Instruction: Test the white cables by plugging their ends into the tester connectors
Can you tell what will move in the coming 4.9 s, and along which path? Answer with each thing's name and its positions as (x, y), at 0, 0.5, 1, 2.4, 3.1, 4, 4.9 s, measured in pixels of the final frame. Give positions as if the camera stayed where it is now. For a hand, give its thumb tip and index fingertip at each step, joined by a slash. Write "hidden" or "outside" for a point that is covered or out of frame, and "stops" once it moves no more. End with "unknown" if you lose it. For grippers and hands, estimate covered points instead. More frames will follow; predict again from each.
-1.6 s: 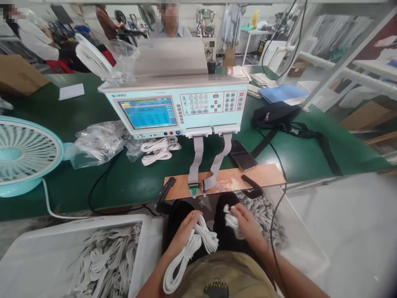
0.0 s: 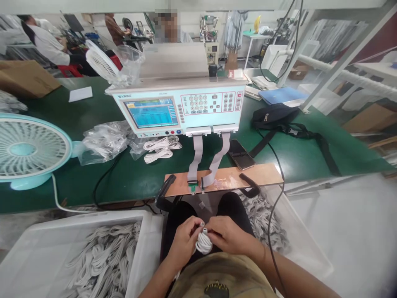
coiled white cable: (203, 243) (203, 213) (203, 210) (203, 208) (202, 208) hidden hidden
coiled white cable: (178, 273) (188, 246) (186, 243) (192, 235) (192, 222) (204, 247) (203, 213)
left hand: (203, 227)/(205, 229) (201, 205)/(200, 208) (201, 202)/(200, 205) (195, 196)/(199, 202) (196, 193)/(196, 203) (204, 200)/(210, 207) (199, 203)/(201, 205)
right hand: (209, 234)/(204, 236) (204, 199)/(204, 205) (204, 198)/(203, 203) (202, 195)/(199, 196) (201, 197)/(199, 200) (215, 230)/(213, 226) (202, 199)/(202, 204)

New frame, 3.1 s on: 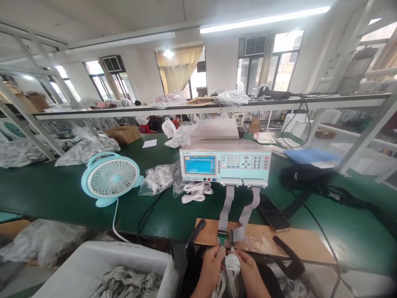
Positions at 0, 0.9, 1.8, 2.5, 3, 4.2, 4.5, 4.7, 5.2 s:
coiled white cable: (220, 285) outside (233, 275) (230, 275) (226, 273) (225, 272) (225, 272) stops
left hand: (227, 245)/(225, 259) (234, 257)/(240, 270) (230, 259)/(230, 264) (225, 250)/(226, 263) (220, 250)/(223, 261) outside/(111, 297) unknown
right hand: (232, 251)/(229, 256) outside (233, 254)/(231, 261) (231, 249)/(230, 257) (228, 253)/(228, 252) (227, 252)/(228, 251) (229, 249)/(229, 258) (231, 249)/(231, 260) (233, 250)/(230, 258)

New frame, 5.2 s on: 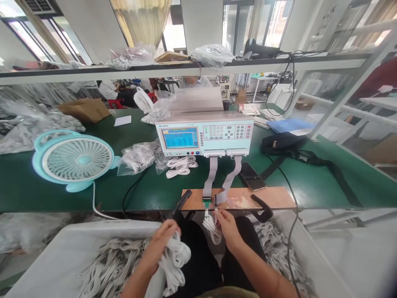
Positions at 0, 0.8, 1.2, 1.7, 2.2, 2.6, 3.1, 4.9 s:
coiled white cable: (177, 252) (218, 254) (220, 255) (220, 268) (219, 281) (220, 244) (217, 229) (217, 226)
coiled white cable: (170, 276) (210, 273) (213, 274) (211, 280) (206, 289) (207, 267) (211, 256) (207, 233)
left hand: (176, 225)/(177, 229) (214, 222)/(216, 239) (226, 223)/(225, 242) (233, 232)/(226, 245) (234, 248)/(229, 249) (213, 221)/(216, 228) (213, 219)/(213, 219) (210, 208)/(208, 219)
right hand: (216, 211)/(214, 217) (255, 233)/(252, 231) (229, 255)/(226, 258) (221, 258)/(215, 260) (221, 269)/(217, 269) (222, 233)/(223, 237) (217, 216)/(217, 220) (215, 212)/(212, 213)

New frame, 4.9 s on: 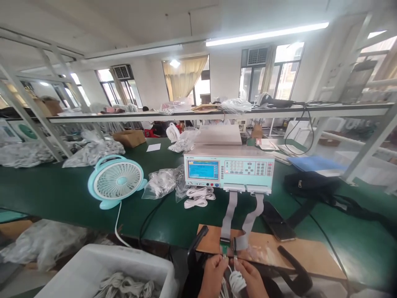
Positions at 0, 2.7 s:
coiled white cable: (225, 290) outside
left hand: (229, 254)/(226, 270) (237, 280)/(234, 294)

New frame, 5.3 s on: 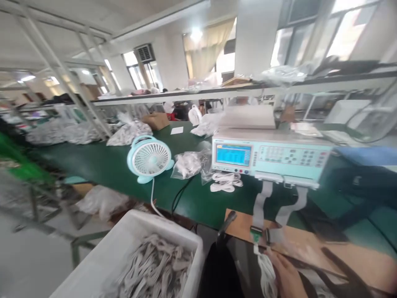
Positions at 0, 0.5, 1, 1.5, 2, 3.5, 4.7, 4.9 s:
coiled white cable: hidden hidden (207, 288) outside outside outside (272, 284) (270, 280)
coiled white cable: hidden hidden (202, 293) outside outside outside outside (249, 295)
right hand: (266, 253)/(266, 257) (271, 254)/(267, 260) (273, 254)/(270, 263) (275, 255)/(273, 266) outside outside (273, 255)/(273, 264) (273, 253)/(274, 265)

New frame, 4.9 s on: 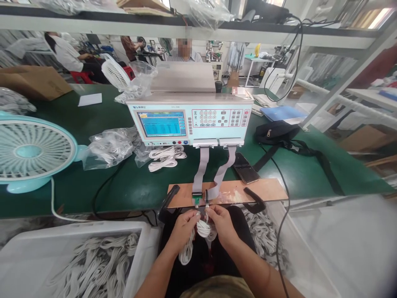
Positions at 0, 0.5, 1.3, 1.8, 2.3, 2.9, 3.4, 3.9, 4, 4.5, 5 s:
coiled white cable: (186, 250) (198, 248) hidden hidden (206, 268) (208, 250) (204, 238) (208, 225) stops
left hand: (201, 214)/(201, 223) (198, 211)/(202, 212) (201, 207)/(201, 218) (201, 210)/(200, 218) (202, 218)/(206, 229) (210, 240)/(210, 245) (205, 222)/(204, 221) (202, 220)/(204, 215) (202, 223)/(203, 215) (201, 214)/(203, 223) (198, 210)/(202, 217)
right hand: (207, 208)/(208, 216) (207, 208)/(208, 216) (205, 210)/(205, 216) (206, 213)/(207, 218) (254, 233)/(254, 230) (215, 251)/(214, 249) (209, 226)/(208, 230) (210, 212)/(210, 217) (210, 212)/(210, 217) (207, 208)/(208, 215) (208, 209)/(208, 214)

